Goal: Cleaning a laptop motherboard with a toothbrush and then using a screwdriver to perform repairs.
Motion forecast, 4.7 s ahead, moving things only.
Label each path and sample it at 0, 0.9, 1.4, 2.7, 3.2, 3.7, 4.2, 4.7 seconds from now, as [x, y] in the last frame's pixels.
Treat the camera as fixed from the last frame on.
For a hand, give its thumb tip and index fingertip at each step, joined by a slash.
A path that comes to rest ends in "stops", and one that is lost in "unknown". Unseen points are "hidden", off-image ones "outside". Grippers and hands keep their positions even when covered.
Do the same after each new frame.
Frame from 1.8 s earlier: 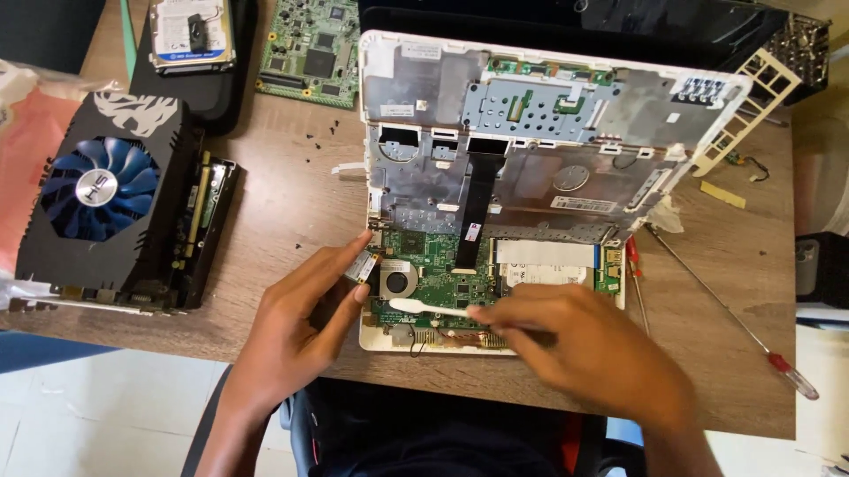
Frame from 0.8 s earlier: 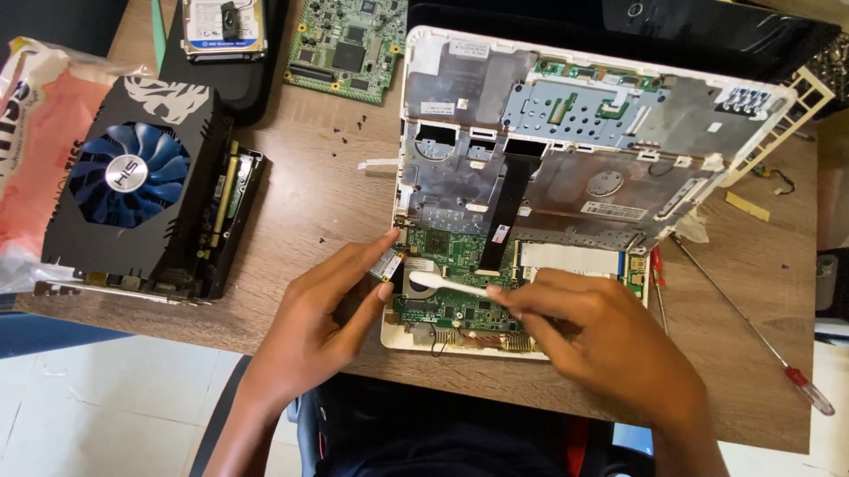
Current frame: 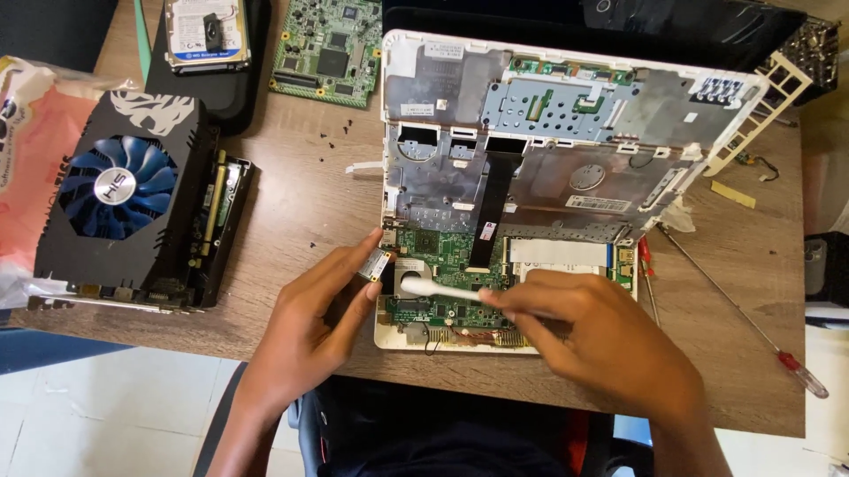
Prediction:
white and pink toothbrush: [488, 297] [498, 300] [492, 311] [490, 318] [507, 315] [504, 312] [488, 303] [549, 284]
small wireless card with white label: [375, 264] [374, 263] [372, 263] [378, 269] [381, 275] [382, 277] [384, 277] [392, 305]
left hand: [379, 292]/[383, 230] [375, 291]/[380, 231] [374, 292]/[379, 233] [377, 297]/[383, 236] [386, 302]/[383, 240] [386, 306]/[384, 242] [388, 304]/[385, 242] [407, 327]/[401, 283]
right hand: [512, 316]/[477, 297] [520, 318]/[486, 302] [513, 327]/[480, 314] [514, 340]/[480, 316] [533, 333]/[502, 323] [522, 332]/[494, 319] [511, 327]/[474, 304] [567, 307]/[538, 281]

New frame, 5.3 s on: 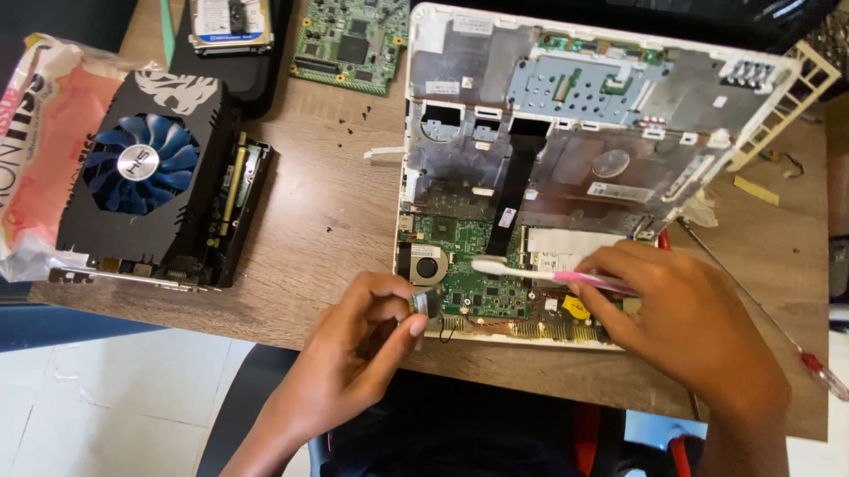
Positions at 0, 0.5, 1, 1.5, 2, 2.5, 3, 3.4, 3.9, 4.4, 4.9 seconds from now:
white and pink toothbrush: [566, 277] [604, 278] [568, 279] stops
small wireless card with white label: [422, 303] [436, 319] [424, 318] [424, 307] stops
left hand: [422, 326]/[415, 304] [429, 333]/[432, 313] [422, 337]/[421, 309] [410, 324]/[401, 308] [410, 321]/[401, 311] [414, 316]/[413, 292] [414, 318]/[420, 286] [414, 319]/[419, 287] [414, 320]/[419, 281] [412, 320]/[420, 289] [371, 278]/[361, 246]
right hand: [581, 289]/[580, 280] [479, 331]/[477, 292] [433, 342]/[435, 327] [424, 329]/[432, 325] [424, 324]/[430, 319] [430, 325]/[430, 311] [434, 327]/[435, 282] [437, 332]/[432, 289] [457, 338]/[458, 322] [471, 328]/[463, 308] [512, 321]/[509, 305]

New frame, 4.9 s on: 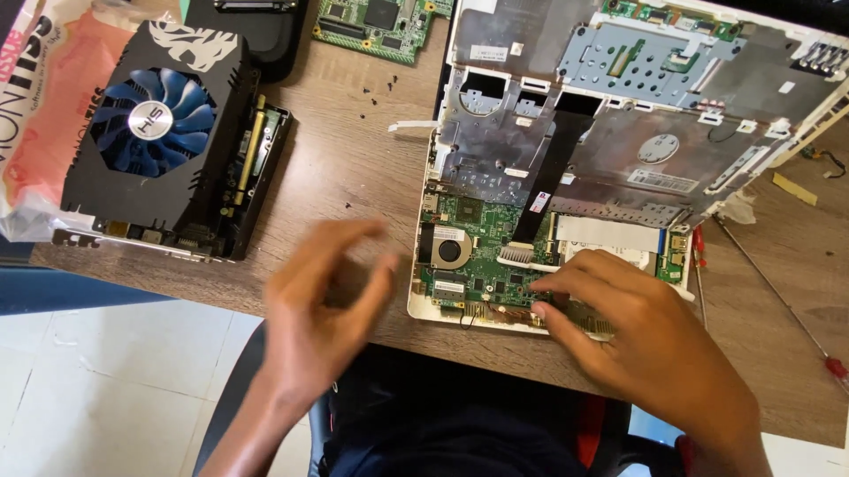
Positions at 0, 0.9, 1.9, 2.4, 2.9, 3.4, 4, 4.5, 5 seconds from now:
red-handled screwdriver: [702, 294] [702, 294] [825, 380] [761, 330] [756, 328] [758, 338] [795, 337] [682, 325] [630, 316]
tiny black screw: [348, 205] hidden hidden [485, 347] [487, 343] [483, 338] hidden hidden hidden
left hand: [395, 262]/[386, 228] [360, 209]/[356, 212] [480, 333]/[480, 315] [486, 360]/[476, 351] [486, 352]/[477, 348] [481, 349]/[474, 342] [451, 325]/[458, 290] [443, 309]/[444, 292] [442, 311]/[442, 297]
right hand: [538, 314]/[535, 297] [719, 283]/[711, 250] [794, 279]/[754, 256] outside/[780, 298] outside/[780, 303] outside/[765, 328] [772, 340]/[800, 295] [679, 321]/[721, 293] [662, 324]/[701, 297]

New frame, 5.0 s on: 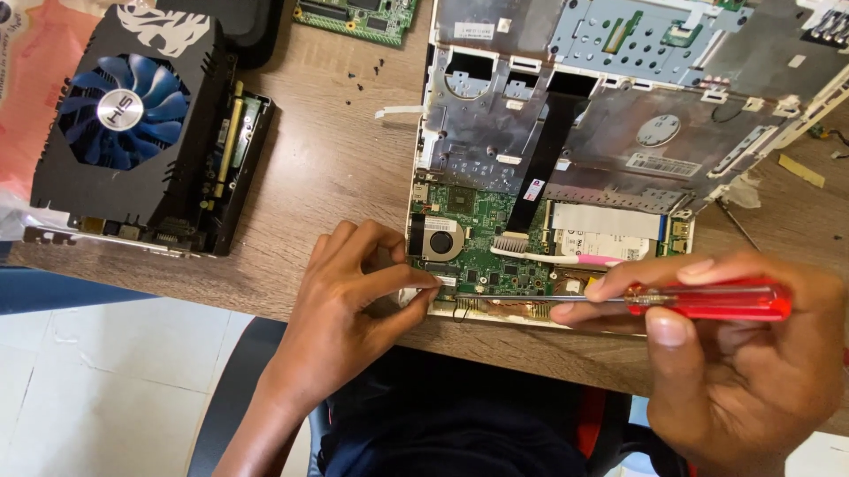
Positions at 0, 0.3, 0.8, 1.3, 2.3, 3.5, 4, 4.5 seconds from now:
red-handled screwdriver: [637, 299] [629, 317] [611, 313] [550, 311] [509, 322] [509, 291] [560, 427] [566, 419]
left hand: [437, 299]/[437, 285] [438, 300]/[438, 285] [439, 294]/[460, 288] [433, 304]/[461, 285] [465, 313]/[459, 286] [472, 314]/[480, 292] [474, 316]/[473, 309] [467, 314]/[473, 311]
right hand: [667, 310]/[709, 280] [647, 335]/[699, 295] [573, 327]/[552, 299] [492, 314]/[479, 300] [445, 311]/[465, 300] [473, 318]/[473, 295] [532, 454]/[516, 322] [535, 463]/[480, 394]

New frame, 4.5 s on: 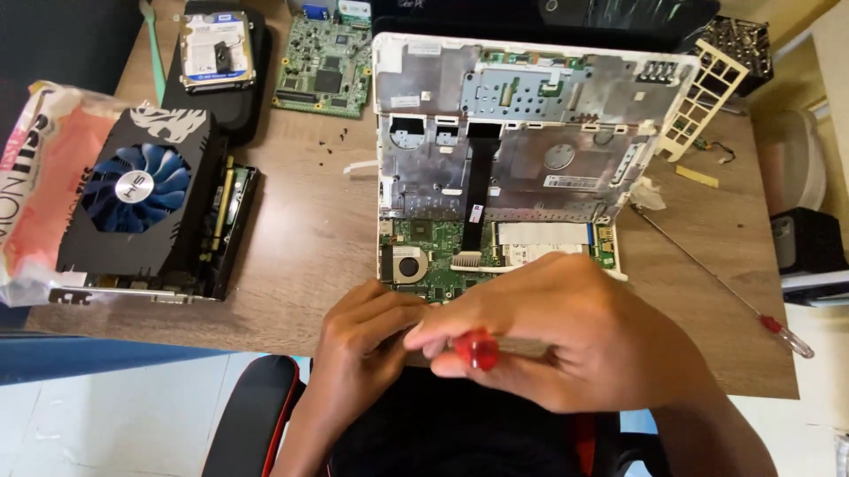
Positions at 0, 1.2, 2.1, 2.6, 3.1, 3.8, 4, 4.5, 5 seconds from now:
red-handled screwdriver: [470, 347] [437, 300] [674, 236] [653, 301] [734, 319] [458, 221] [448, 225] [442, 219] [439, 217]
left hand: [428, 321]/[433, 319] [421, 316]/[426, 321] [401, 327]/[422, 284] [418, 320]/[419, 288] [377, 295]/[369, 265] [383, 301]/[385, 289] [383, 302]/[383, 288] [390, 298]/[391, 281] [385, 296]/[395, 277]
right hand: [450, 380]/[410, 341] [411, 326]/[413, 283] [673, 231]/[650, 216] [648, 324]/[625, 315] [735, 323]/[701, 295] [470, 207]/[459, 192] [457, 216]/[446, 195] [447, 210]/[441, 188] [441, 206]/[438, 187]

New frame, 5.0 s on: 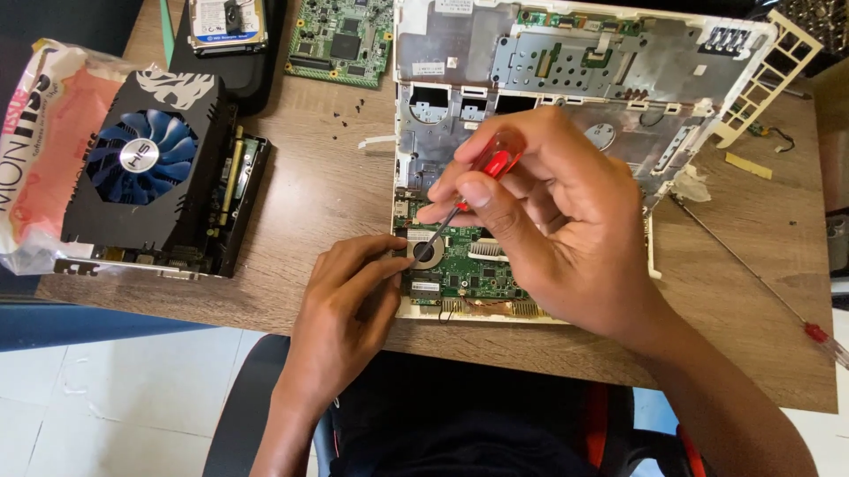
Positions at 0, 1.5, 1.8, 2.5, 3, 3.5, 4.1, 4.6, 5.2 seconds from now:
red-handled screwdriver: [466, 200] [384, 292] [376, 295] [367, 291] [341, 276] [358, 262] [361, 260] [364, 268] [366, 251]
left hand: [399, 281]/[411, 261] [403, 289]/[344, 279] [404, 321]/[372, 203] [427, 329]/[386, 209] [414, 266]/[345, 226] [398, 274]/[390, 239] [370, 277]/[387, 246] [378, 274]/[378, 251] [388, 265]/[379, 247]
right hand: [468, 188]/[465, 166] [394, 304]/[428, 298] [409, 300]/[394, 311] [412, 311]/[337, 299] [376, 293]/[403, 306] [401, 279]/[433, 289] [392, 280]/[411, 294] [378, 286]/[387, 280] [395, 277]/[392, 283]

